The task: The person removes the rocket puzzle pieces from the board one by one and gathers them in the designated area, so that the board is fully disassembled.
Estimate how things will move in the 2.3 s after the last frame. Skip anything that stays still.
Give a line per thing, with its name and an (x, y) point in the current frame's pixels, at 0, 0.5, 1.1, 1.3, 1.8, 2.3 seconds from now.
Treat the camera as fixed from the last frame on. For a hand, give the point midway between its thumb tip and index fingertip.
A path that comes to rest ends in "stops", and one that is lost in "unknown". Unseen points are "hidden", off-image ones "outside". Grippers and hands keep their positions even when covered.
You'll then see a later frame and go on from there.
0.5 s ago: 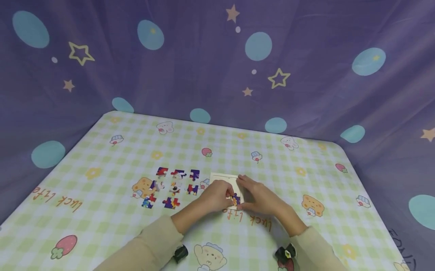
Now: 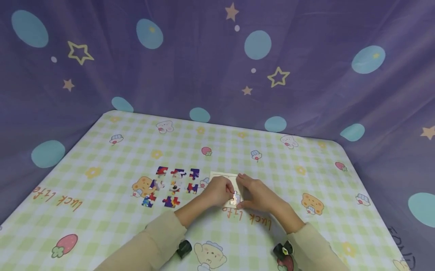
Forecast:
purple and orange puzzle piece: (235, 199) (236, 198) (232, 197) (228, 195) (208, 194) (192, 203)
left hand: (227, 196) (230, 194) (228, 191) (224, 190) (203, 190) (188, 197)

